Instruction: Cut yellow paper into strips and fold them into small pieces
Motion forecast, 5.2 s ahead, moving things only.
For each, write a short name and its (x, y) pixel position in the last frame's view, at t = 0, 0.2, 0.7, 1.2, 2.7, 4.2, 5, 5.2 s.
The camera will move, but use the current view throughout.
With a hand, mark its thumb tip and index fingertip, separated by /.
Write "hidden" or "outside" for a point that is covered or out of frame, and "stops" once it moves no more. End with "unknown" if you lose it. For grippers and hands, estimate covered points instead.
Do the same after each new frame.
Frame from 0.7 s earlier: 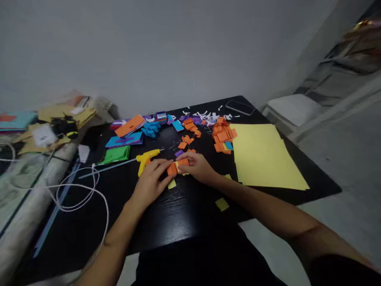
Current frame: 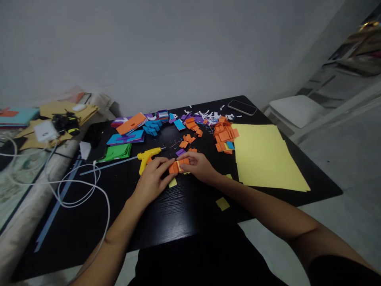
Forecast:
left hand: (174, 173)/(177, 160) (175, 174)/(177, 159) (175, 173)/(177, 160) (175, 169)/(174, 164) (175, 168)/(173, 171) (175, 168)/(173, 169) (177, 170)/(175, 169) (176, 169)/(175, 171)
right hand: (179, 167)/(177, 160) (180, 167)/(177, 160) (178, 173)/(178, 162) (179, 170)/(180, 160) (178, 169)/(178, 162) (189, 147)/(187, 150) (177, 172)/(177, 162) (177, 171)/(178, 162)

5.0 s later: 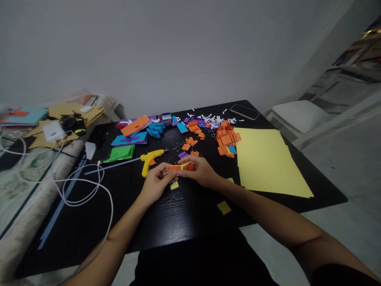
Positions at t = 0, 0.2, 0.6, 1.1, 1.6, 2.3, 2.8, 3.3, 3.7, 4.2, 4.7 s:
right hand: (178, 174)/(179, 164) (178, 173)/(179, 164) (178, 174)/(178, 164) (190, 150)/(188, 156) (185, 158)/(184, 158) (187, 156)/(188, 158) (185, 158)/(187, 157) (179, 173)/(180, 165) (178, 175)/(178, 168) (179, 170)/(180, 168) (178, 171)/(179, 169)

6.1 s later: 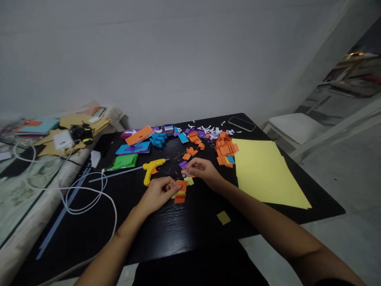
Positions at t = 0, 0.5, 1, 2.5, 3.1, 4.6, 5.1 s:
right hand: (186, 170)/(187, 170) (181, 182)/(189, 188) (180, 187)/(193, 187) stops

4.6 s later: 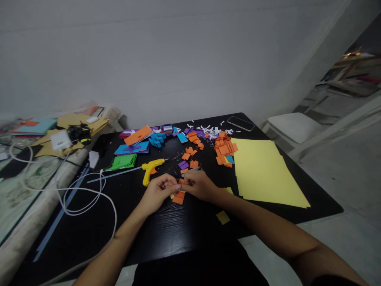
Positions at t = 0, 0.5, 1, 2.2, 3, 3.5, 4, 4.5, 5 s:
left hand: (181, 186)/(177, 186) (181, 186)/(177, 185) (181, 186)/(178, 185) (180, 185)/(174, 185) (173, 179)/(173, 179) (179, 185)/(180, 182) (177, 184)/(178, 186) stops
right hand: (179, 186)/(190, 188) (179, 185)/(190, 187) (179, 185)/(191, 187) (178, 184)/(190, 186) (182, 176)/(179, 178) (181, 177)/(182, 173) (185, 173)/(180, 171) (183, 176)/(181, 172) (183, 177)/(181, 175)

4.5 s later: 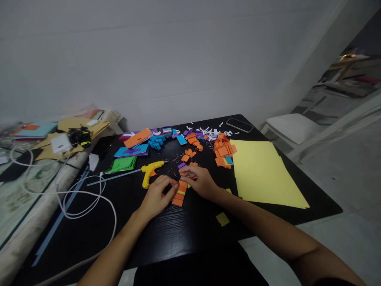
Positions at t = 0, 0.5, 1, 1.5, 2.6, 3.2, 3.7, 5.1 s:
left hand: (177, 185)/(178, 188) (177, 185)/(178, 188) (176, 185)/(177, 188) (177, 185)/(177, 188) (177, 185)/(178, 187) (177, 185)/(178, 187) (177, 185)/(177, 187) (150, 259)/(148, 256)
right hand: (182, 178)/(180, 174) (182, 179)/(181, 177) (183, 179)/(182, 180) (182, 178)/(181, 179) (184, 176)/(178, 178) (183, 181)/(180, 182) (185, 179)/(181, 181) (180, 178)/(179, 178)

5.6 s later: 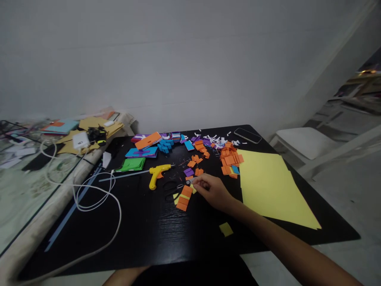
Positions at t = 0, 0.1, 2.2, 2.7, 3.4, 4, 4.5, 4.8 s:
left hand: (151, 260)/(152, 247) (150, 260)/(149, 256) unknown
right hand: (195, 185)/(192, 186) (196, 183)/(193, 184) (193, 184)/(192, 183) (194, 187)/(194, 185) (188, 181)/(188, 177) (193, 177)/(191, 171) (187, 194)/(187, 188) (187, 193)/(189, 191)

